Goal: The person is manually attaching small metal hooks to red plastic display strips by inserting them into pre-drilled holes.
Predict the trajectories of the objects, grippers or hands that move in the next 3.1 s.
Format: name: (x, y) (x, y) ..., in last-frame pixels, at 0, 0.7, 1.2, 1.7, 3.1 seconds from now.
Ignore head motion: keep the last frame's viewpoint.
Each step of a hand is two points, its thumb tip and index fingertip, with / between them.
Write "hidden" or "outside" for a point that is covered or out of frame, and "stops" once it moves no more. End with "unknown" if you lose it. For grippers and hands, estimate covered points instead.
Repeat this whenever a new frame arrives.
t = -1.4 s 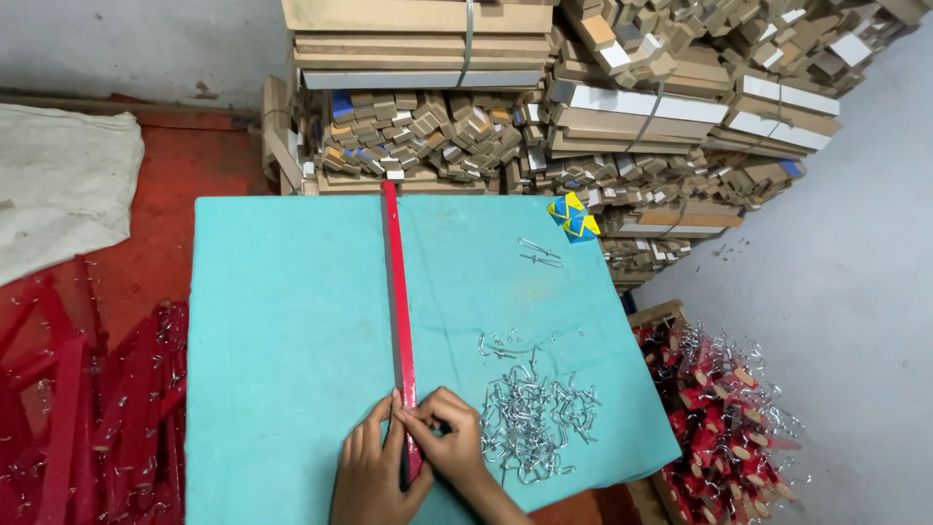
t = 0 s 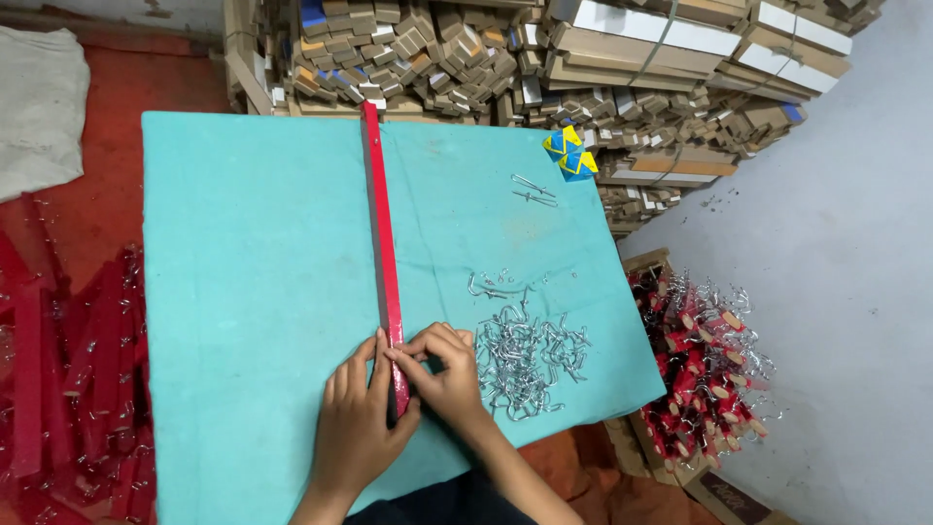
red plastic strip: (385, 260) (388, 256) (387, 253) (364, 260) (368, 261)
small metal hook: hidden hidden (398, 353) (343, 360) hidden
left hand: (416, 396)/(385, 335) (417, 399)/(387, 333) (412, 396)/(382, 330) (378, 395)/(357, 339) (408, 401)/(363, 321)
right hand: (389, 353)/(400, 358) (400, 338)/(419, 362) (401, 359)/(397, 348) (483, 301)/(483, 282) (377, 308)/(375, 304)

